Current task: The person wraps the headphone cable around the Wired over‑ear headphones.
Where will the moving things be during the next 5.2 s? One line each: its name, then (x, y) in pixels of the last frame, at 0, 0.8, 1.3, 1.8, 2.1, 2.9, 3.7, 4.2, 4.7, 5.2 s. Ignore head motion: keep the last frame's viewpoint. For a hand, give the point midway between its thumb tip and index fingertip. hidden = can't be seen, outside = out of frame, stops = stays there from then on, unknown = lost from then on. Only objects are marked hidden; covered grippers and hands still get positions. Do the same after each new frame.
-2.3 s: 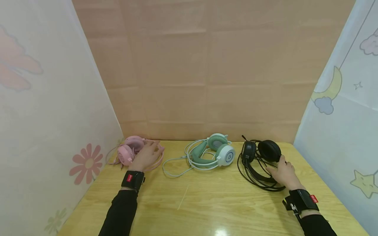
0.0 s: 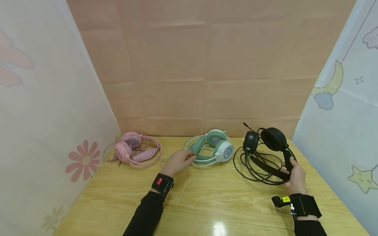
black wired over-ear headphones: hidden (260, 145) (254, 145) (245, 149) (240, 146) (232, 141) (242, 136) (247, 136) stops
left hand: (199, 159) (223, 149) (231, 132) (227, 136) (219, 134) (213, 132) (232, 155) (229, 154) (225, 153) (226, 148)

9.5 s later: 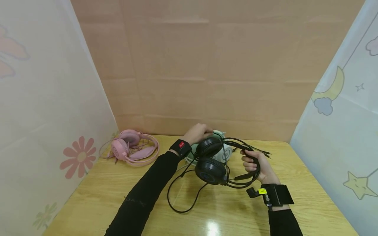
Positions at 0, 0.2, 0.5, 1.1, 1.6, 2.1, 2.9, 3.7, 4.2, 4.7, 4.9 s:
black wired over-ear headphones: hidden (224, 162) (223, 163) (225, 160) (227, 158) (229, 155) (229, 150) (233, 148) (230, 149) (224, 144) (222, 144)

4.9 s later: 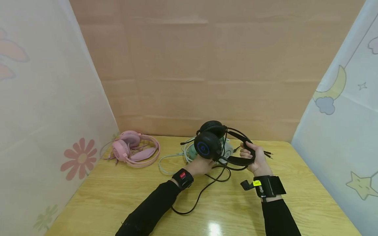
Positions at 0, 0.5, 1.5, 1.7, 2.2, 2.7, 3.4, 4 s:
left hand: (221, 162) (221, 163) (221, 169) (220, 168) (216, 164) (209, 153) (203, 145) (211, 143)
right hand: (249, 144) (247, 143) (251, 139) (251, 138) (254, 138) (256, 139) (254, 141) (255, 143)

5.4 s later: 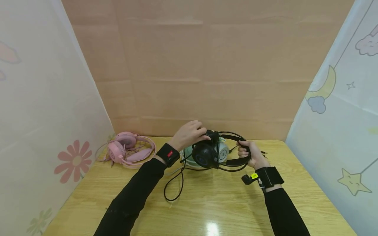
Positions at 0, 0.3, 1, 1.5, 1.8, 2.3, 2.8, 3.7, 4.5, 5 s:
black wired over-ear headphones: (220, 150) (219, 152) (216, 154) (215, 151) (215, 154) (216, 155) stops
left hand: (208, 138) (214, 140) (213, 138) (215, 139) (217, 135) (213, 134) (211, 138) (212, 129) (210, 131) (205, 136)

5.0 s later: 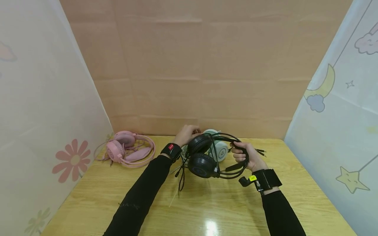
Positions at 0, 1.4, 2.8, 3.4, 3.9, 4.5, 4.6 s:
black wired over-ear headphones: (216, 155) (217, 149) (218, 141) stops
left hand: (205, 135) (203, 140) (208, 160) (213, 165) (217, 167) stops
right hand: (237, 145) (240, 141) (243, 136) (244, 135) stops

